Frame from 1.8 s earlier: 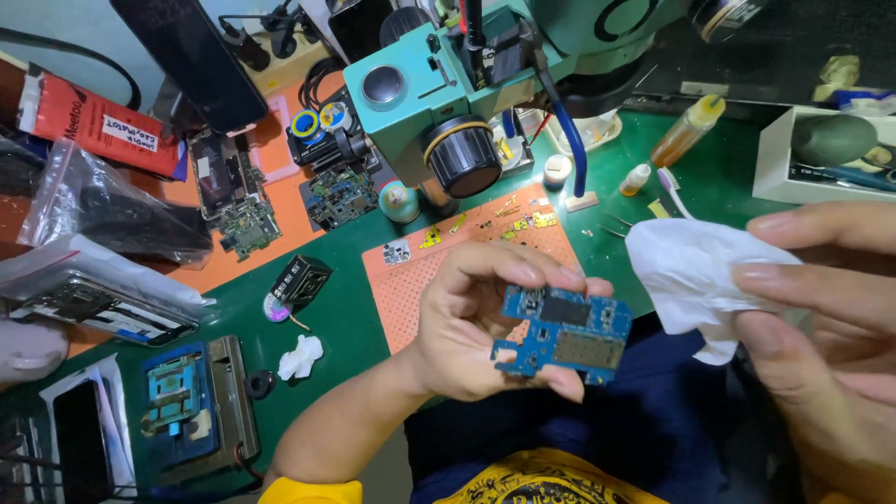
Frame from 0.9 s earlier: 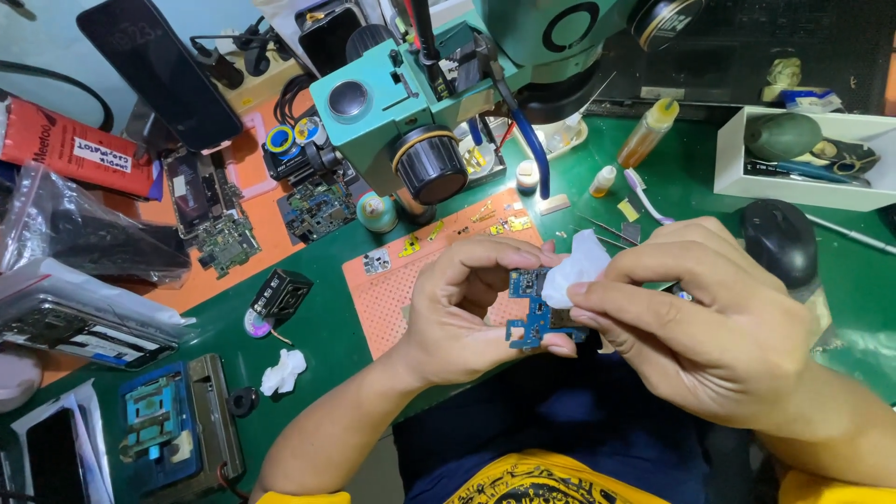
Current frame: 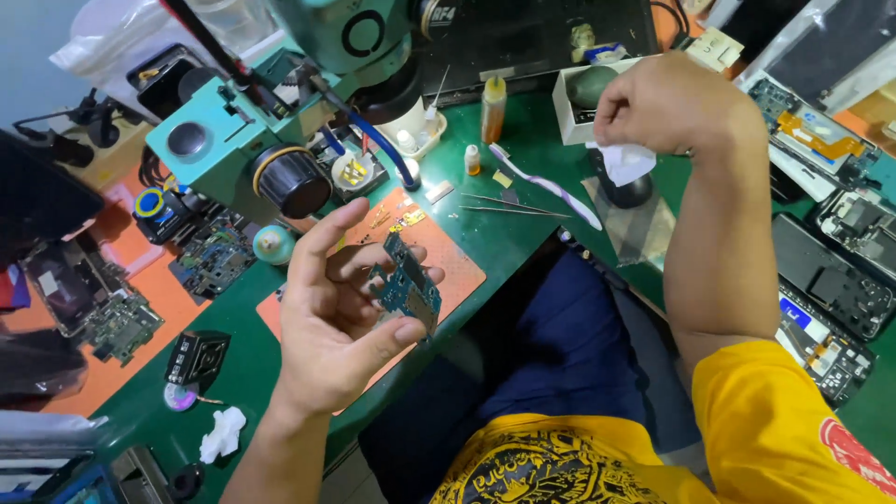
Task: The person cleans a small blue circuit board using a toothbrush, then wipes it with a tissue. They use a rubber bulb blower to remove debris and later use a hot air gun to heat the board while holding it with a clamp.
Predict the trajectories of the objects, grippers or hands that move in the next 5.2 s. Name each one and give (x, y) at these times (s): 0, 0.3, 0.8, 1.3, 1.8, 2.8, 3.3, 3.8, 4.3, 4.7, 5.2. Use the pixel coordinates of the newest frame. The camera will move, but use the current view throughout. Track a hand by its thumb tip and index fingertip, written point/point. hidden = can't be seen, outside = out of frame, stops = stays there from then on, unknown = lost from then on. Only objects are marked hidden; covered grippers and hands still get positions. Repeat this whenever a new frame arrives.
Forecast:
small blue circuit board: (407, 287) (401, 285) (416, 263) (472, 283) (473, 299) (473, 312) (475, 305) (473, 294) stops
white tissue: (626, 162) (477, 193) stops
green rubber bulb blower: (591, 87) (591, 87) (583, 82) (509, 210) (469, 228) (471, 249) (486, 262) (498, 238) (534, 253) (494, 246) (515, 245)
left hand: (414, 327)/(361, 210) (400, 317)/(359, 205) (386, 262)/(417, 204) (454, 267)/(489, 239) (461, 274)/(492, 263) (457, 271)/(489, 275) (471, 274)/(499, 284) (452, 272)/(492, 251) (443, 278)/(494, 246) stops
right hand: (614, 132)/(605, 140) (575, 116)/(568, 61) (571, 75)/(585, 56) (588, 174)/(530, 178) (492, 185)/(474, 221) (505, 220)/(475, 260) (508, 225)/(515, 263) (571, 190)/(520, 243) (592, 200)/(592, 248) (570, 205)/(519, 247) (582, 196)/(554, 244)

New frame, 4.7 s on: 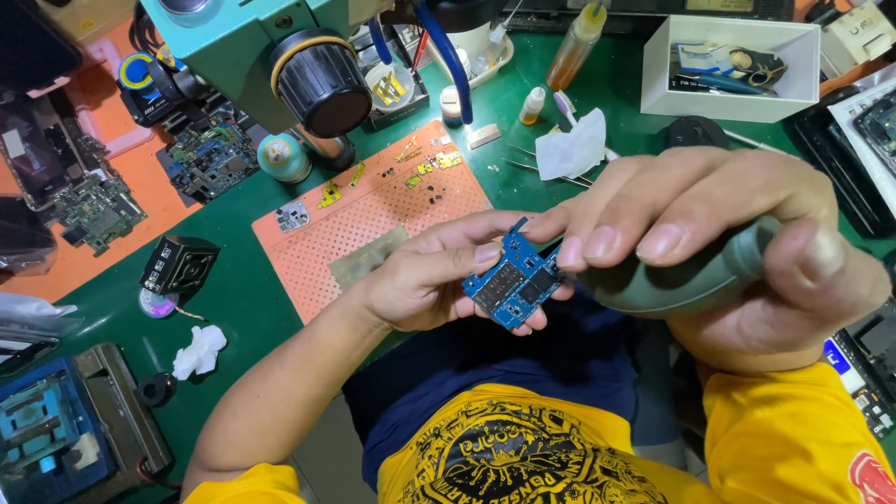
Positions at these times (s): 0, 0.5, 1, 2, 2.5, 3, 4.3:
green rubber bulb blower: (672, 276) (693, 276) (668, 288) (611, 269) (596, 252) (626, 266) (657, 290)
left hand: (492, 254)/(549, 228) (493, 256)/(557, 225) (498, 259)/(557, 227) (513, 253)/(556, 254) (500, 248)/(518, 276) (504, 244)/(550, 251) (498, 239)/(545, 225)
right hand: (806, 232)/(657, 262) (841, 224)/(700, 265) (805, 242)/(726, 272) (654, 221)/(632, 264) (648, 203)/(565, 255) (700, 220)/(649, 263) (802, 257)/(650, 288)

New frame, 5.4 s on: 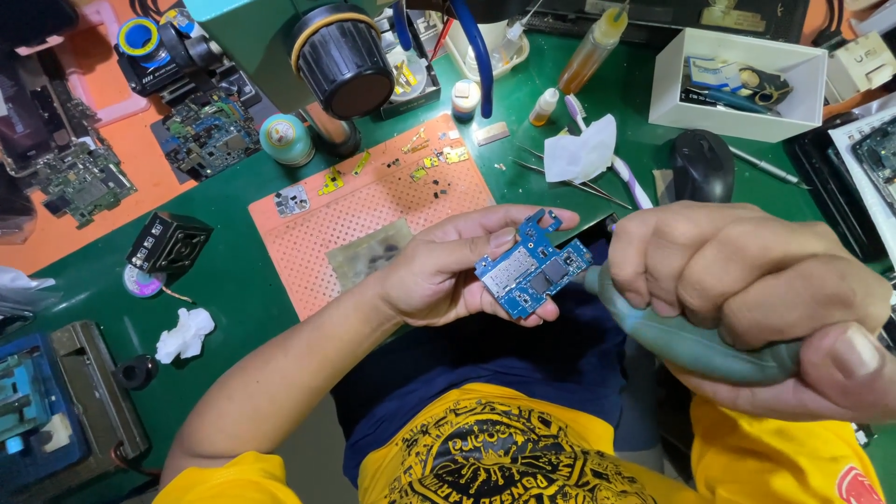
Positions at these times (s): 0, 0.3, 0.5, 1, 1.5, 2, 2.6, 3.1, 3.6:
small blue circuit board: (532, 266) (530, 267) (530, 264) (528, 257) (413, 247) (407, 251) (413, 251) stops
white tissue: (580, 151) (580, 151) (580, 151) (580, 151) (580, 151) (464, 246) (457, 258) (429, 276) (433, 276)
green rubber bulb blower: (700, 343) (731, 329) (734, 322) (753, 258) (642, 131) (573, 196) stops
left hand: (509, 239)/(565, 220) (508, 243)/(563, 218) (508, 245)/(562, 217) (509, 239)/(558, 207) (395, 259)/(411, 217) (393, 275)/(372, 250) (402, 276)/(366, 261) (411, 286)/(399, 257) (403, 274)/(395, 242)
right hand: (836, 327)/(761, 345) (872, 320)/(733, 323) (890, 309)/(708, 305) (895, 174)/(763, 227) (638, 137)/(647, 99) (476, 244)/(487, 237) (468, 243)/(477, 239) (417, 270)/(434, 264) (436, 273)/(441, 264)

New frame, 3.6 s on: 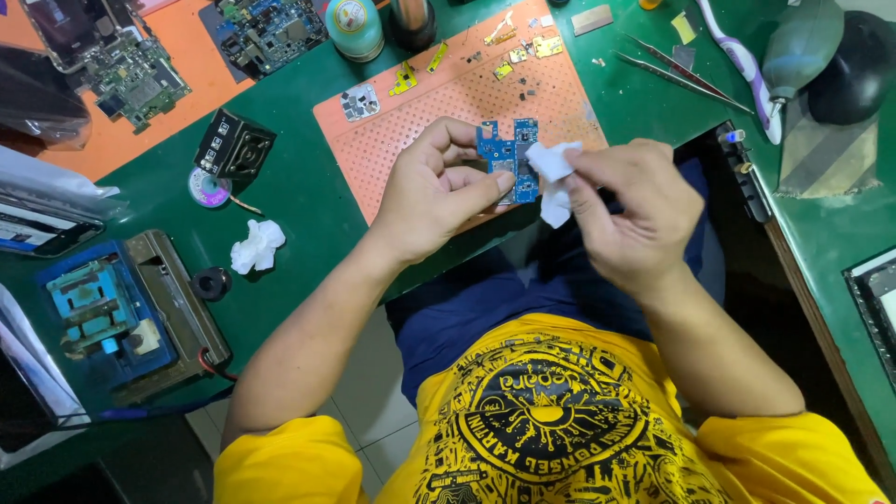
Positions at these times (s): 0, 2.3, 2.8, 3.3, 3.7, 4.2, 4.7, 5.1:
small blue circuit board: (508, 162) (464, 181) stops
white tissue: (554, 176) (699, 45) (711, 67) stops
right hand: (556, 173)/(565, 162) (683, 67)/(690, 45) (719, 107)/(748, 72) (691, 153)/(690, 135) (681, 170)/(678, 152) (661, 186)/(656, 182) (774, 116)/(779, 94) (834, 99)/(862, 73)

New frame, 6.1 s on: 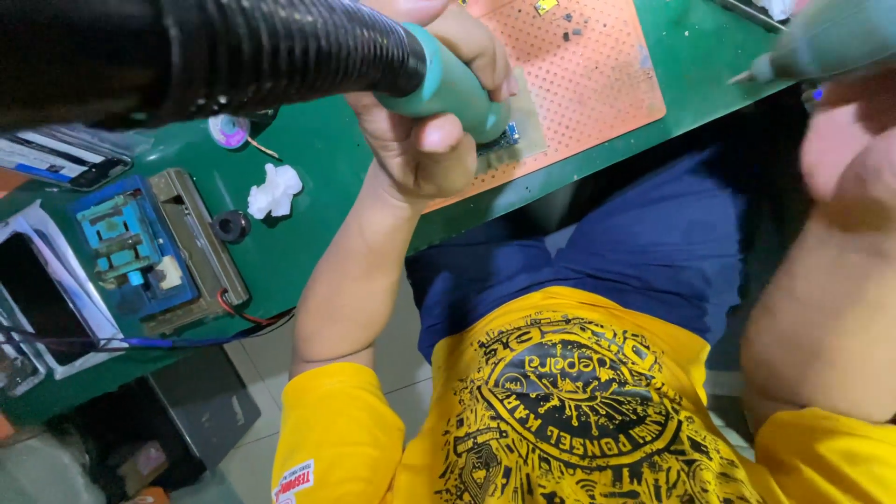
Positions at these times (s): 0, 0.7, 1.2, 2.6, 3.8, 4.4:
green rubber bulb blower: (833, 38) (545, 103) (554, 97) (572, 92) (561, 90) (559, 86)
teal hot air gun with black hose: (448, 87) (425, 81) (421, 85) (437, 98) (446, 106) (426, 101)
left hand: (448, 134)/(446, 13) (404, 116)/(430, 37) (405, 122)/(429, 47) (418, 137)/(446, 59) (429, 142)/(454, 74) (412, 142)/(440, 64)
right hand: (880, 50)/outside (576, 34)/(555, 81) (594, 30)/(545, 55) (617, 23)/(590, 67) (595, 25)/(542, 49) (603, 17)/(545, 45)

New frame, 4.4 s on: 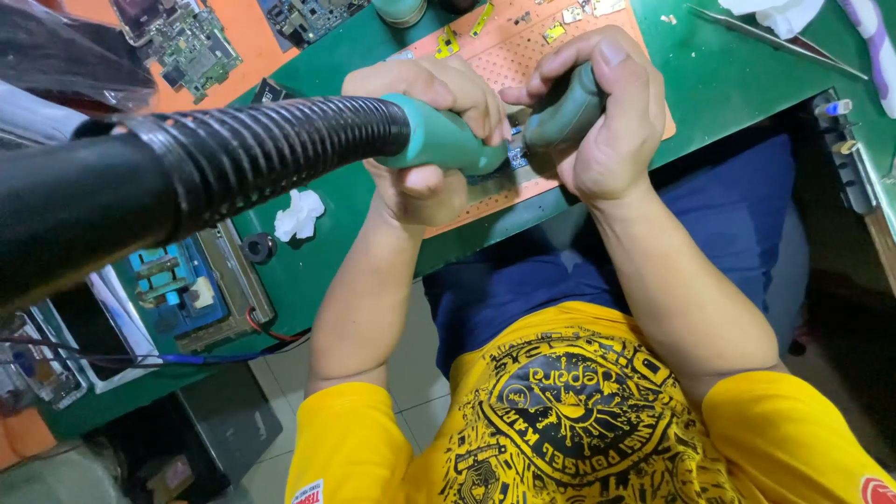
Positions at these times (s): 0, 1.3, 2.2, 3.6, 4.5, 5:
green rubber bulb blower: (566, 113) (540, 140) (549, 146) (571, 123) (570, 150) (568, 98)
teal hot air gun with black hose: (440, 139) (424, 126) (419, 132) (465, 147) (466, 147) (444, 138)
left hand: (427, 177)/(452, 104) (409, 154)/(431, 91) (404, 160)/(431, 97) (456, 187)/(480, 128) (466, 184)/(483, 126) (442, 180)/(453, 110)
right hand: (605, 49)/(552, 75) (568, 85)/(548, 119) (571, 96)/(564, 133) (620, 75)/(570, 98) (600, 106)/(587, 141) (616, 31)/(573, 54)

